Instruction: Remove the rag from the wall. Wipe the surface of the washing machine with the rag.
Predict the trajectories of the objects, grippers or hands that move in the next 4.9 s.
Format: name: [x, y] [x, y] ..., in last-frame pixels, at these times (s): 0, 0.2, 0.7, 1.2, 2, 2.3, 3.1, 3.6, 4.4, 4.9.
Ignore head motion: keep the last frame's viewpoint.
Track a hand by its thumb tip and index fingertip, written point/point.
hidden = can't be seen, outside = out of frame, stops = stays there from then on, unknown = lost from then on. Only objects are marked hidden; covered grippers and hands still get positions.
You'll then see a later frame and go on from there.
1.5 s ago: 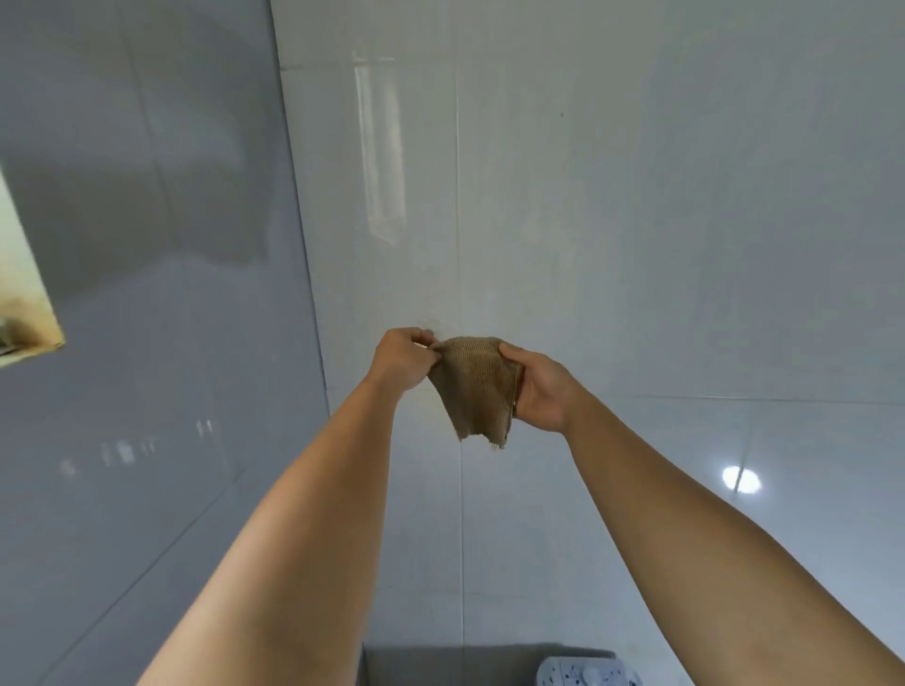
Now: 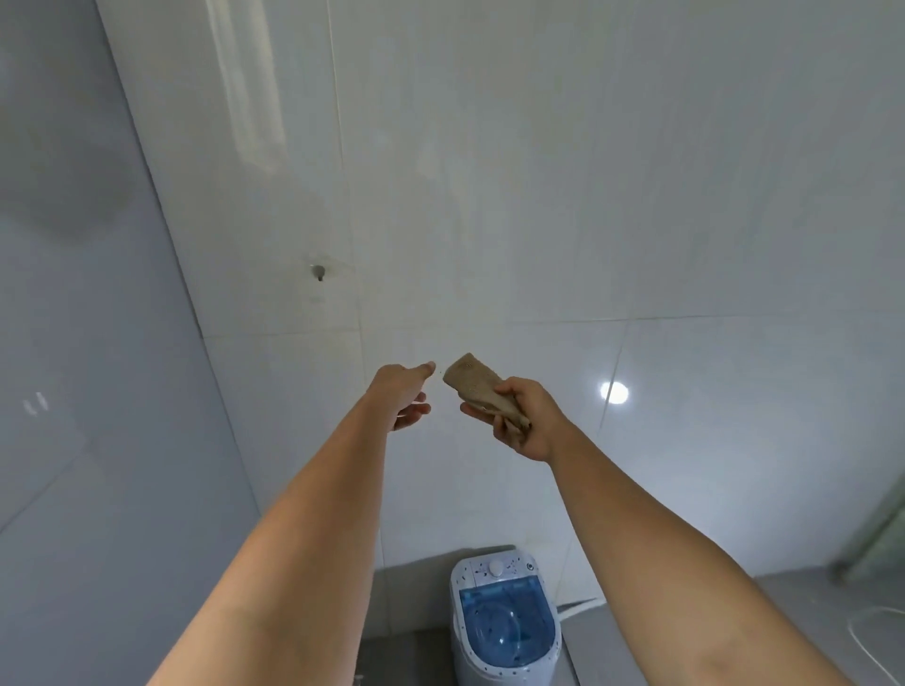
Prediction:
brown rag: [484, 389] [513, 437] [542, 535] [500, 565] [463, 578] [473, 559] [463, 583] [457, 589] [485, 587] [459, 571]
left hand: [431, 361]/[421, 380] [444, 412]/[433, 432] [486, 526]/[480, 551] [460, 601]/[462, 627] [452, 634]/[466, 638] [453, 632]/[466, 639] [454, 631]/[466, 630] [456, 633]/[466, 638] [453, 633]/[462, 632] [454, 629]/[461, 629]
right hand: [494, 395]/[479, 393] [513, 433]/[500, 437] [540, 538]/[531, 537] [505, 555]/[501, 562] [479, 595]/[467, 578] [486, 575]/[478, 562] [485, 597]/[464, 578] [472, 604]/[458, 586] [496, 607]/[487, 581] [473, 586]/[458, 575]

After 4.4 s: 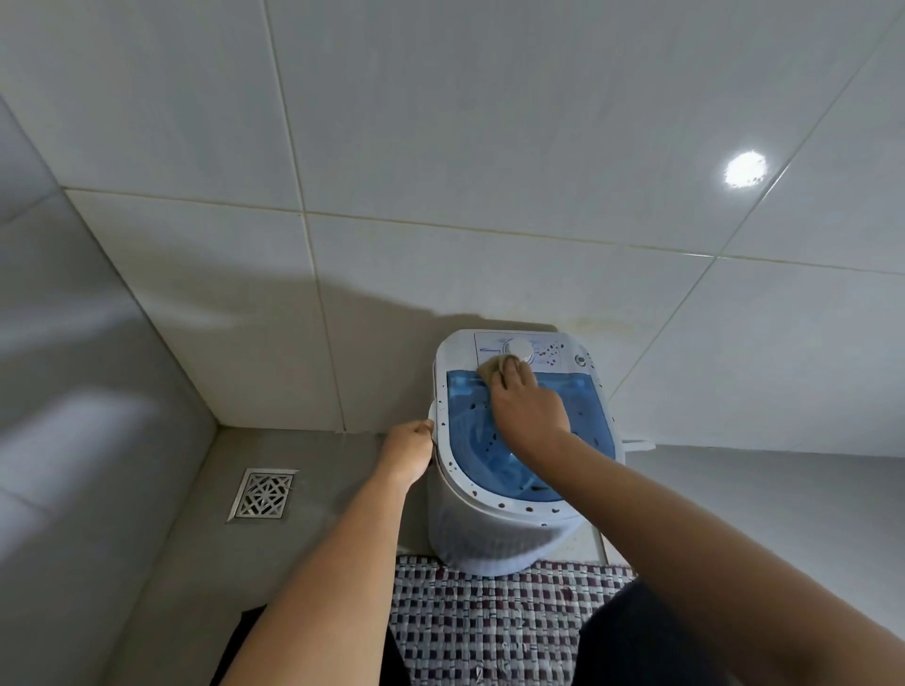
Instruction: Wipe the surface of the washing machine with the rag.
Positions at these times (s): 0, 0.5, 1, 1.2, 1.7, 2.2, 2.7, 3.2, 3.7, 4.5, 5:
brown rag: [495, 369] [451, 338] [553, 330] [550, 343] [563, 341] [567, 353] [545, 355] [579, 333] [594, 365] [608, 396] [569, 330]
right hand: [510, 402]/[501, 361] [474, 364]/[448, 347] [585, 347]/[575, 338] [573, 370]/[548, 346] [582, 369]/[562, 336] [582, 380]/[568, 352] [555, 388]/[549, 347] [598, 362]/[588, 346] [604, 388]/[590, 377] [618, 416]/[598, 400] [585, 355]/[567, 338]

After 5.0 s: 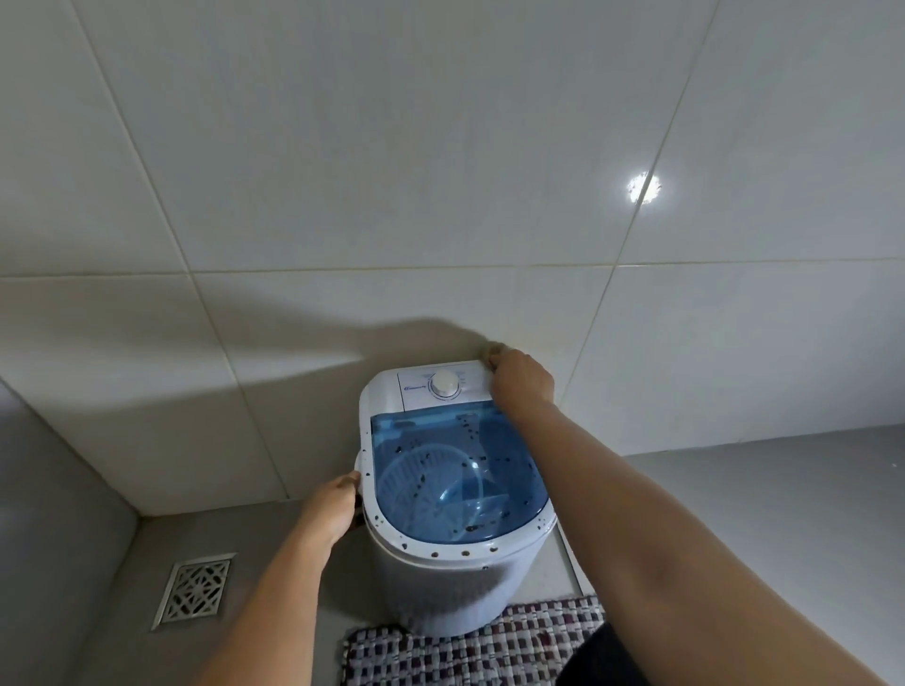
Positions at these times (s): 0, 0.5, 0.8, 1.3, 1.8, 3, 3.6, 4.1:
brown rag: [492, 355] [523, 390] [538, 416] [560, 469] [534, 520] [375, 532] [359, 516] [340, 449]
left hand: [354, 472]/[371, 482] [355, 473]/[362, 479] [354, 469]/[356, 474] [361, 477]/[370, 488] [358, 474]/[366, 485] [358, 474]/[367, 495] [334, 510]/[362, 508] [326, 515]/[363, 501]
right hand: [510, 379]/[492, 364] [534, 406]/[519, 397] [540, 432]/[528, 422] [565, 501]/[552, 474] [552, 570]/[519, 527] [414, 581]/[378, 550] [380, 545]/[354, 513] [370, 455]/[356, 453]

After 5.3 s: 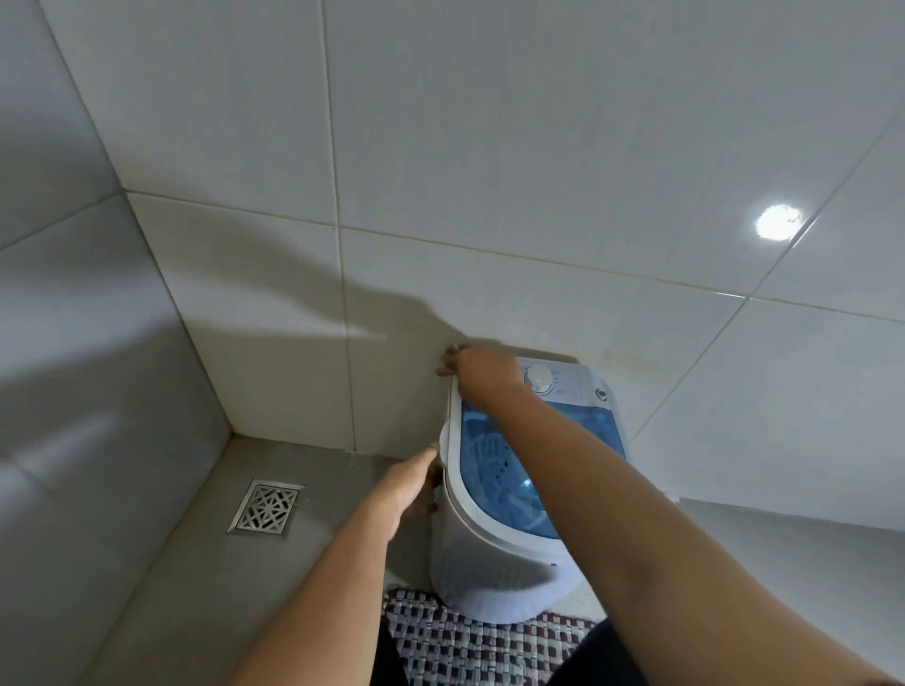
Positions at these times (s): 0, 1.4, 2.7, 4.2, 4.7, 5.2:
brown rag: [451, 359] [592, 405] [522, 431] [587, 512] [562, 471] [509, 479]
right hand: [471, 375]/[449, 367] [611, 435]/[588, 416] [537, 478]/[512, 434] [584, 554]/[567, 523] [575, 492]/[569, 468] [521, 502]/[515, 468]

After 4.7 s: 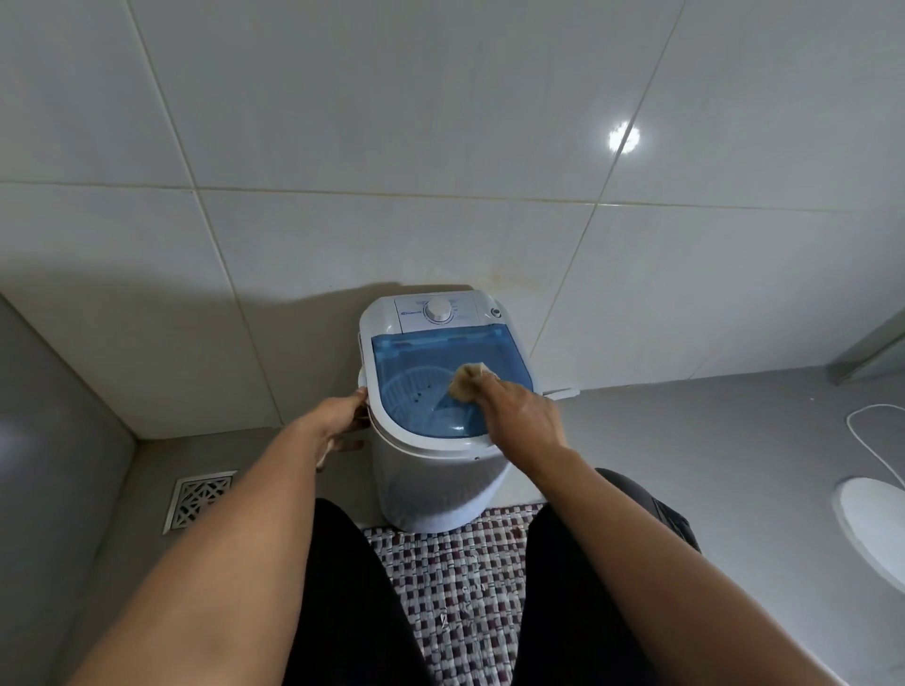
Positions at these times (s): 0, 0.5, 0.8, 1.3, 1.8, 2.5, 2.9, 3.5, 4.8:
brown rag: [470, 380] [427, 400] [451, 355] [435, 380] [406, 397] [372, 334] [393, 411] [374, 326] [501, 331]
right hand: [483, 394]/[475, 377] [441, 416]/[431, 390] [458, 370]/[450, 354] [468, 393]/[440, 367] [436, 414]/[405, 392] [398, 344]/[364, 326] [418, 421]/[387, 409] [401, 336]/[369, 321] [515, 353]/[499, 332]

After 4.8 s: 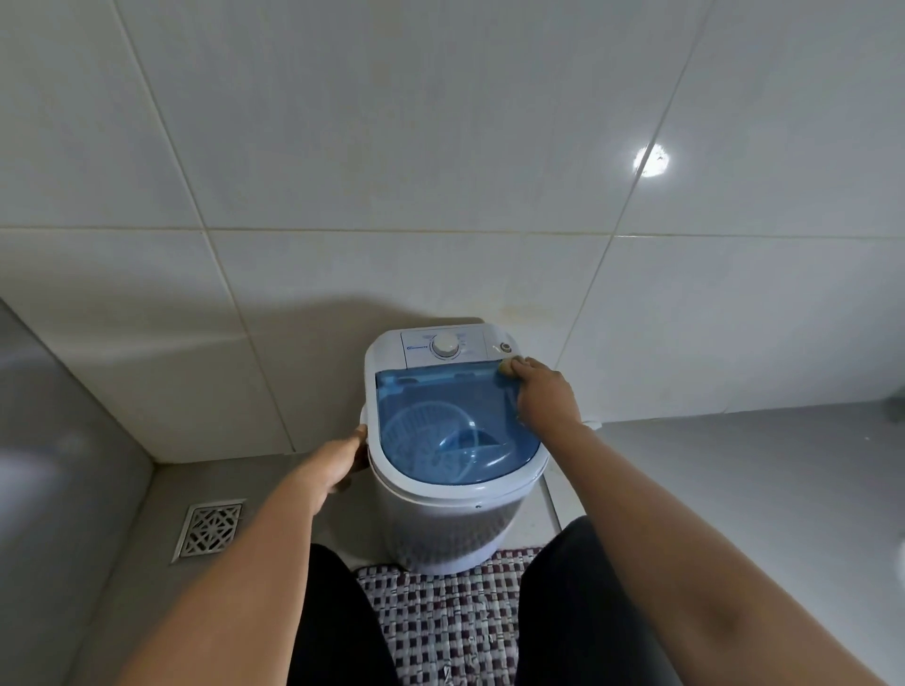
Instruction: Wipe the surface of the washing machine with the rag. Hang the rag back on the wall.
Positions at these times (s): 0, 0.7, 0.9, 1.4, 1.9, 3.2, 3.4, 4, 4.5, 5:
brown rag: [509, 368] [486, 455] [405, 495] [424, 416] [410, 378] hidden hidden hidden hidden hidden
left hand: [364, 425]/[374, 449] [366, 426]/[380, 449] [365, 427]/[381, 447] [382, 356]/[394, 362] [395, 352]/[389, 342] unknown
right hand: [524, 391]/[507, 368] [502, 479]/[486, 453] [431, 513]/[405, 485] [418, 371]/[415, 374] [402, 344]/[411, 347] unknown

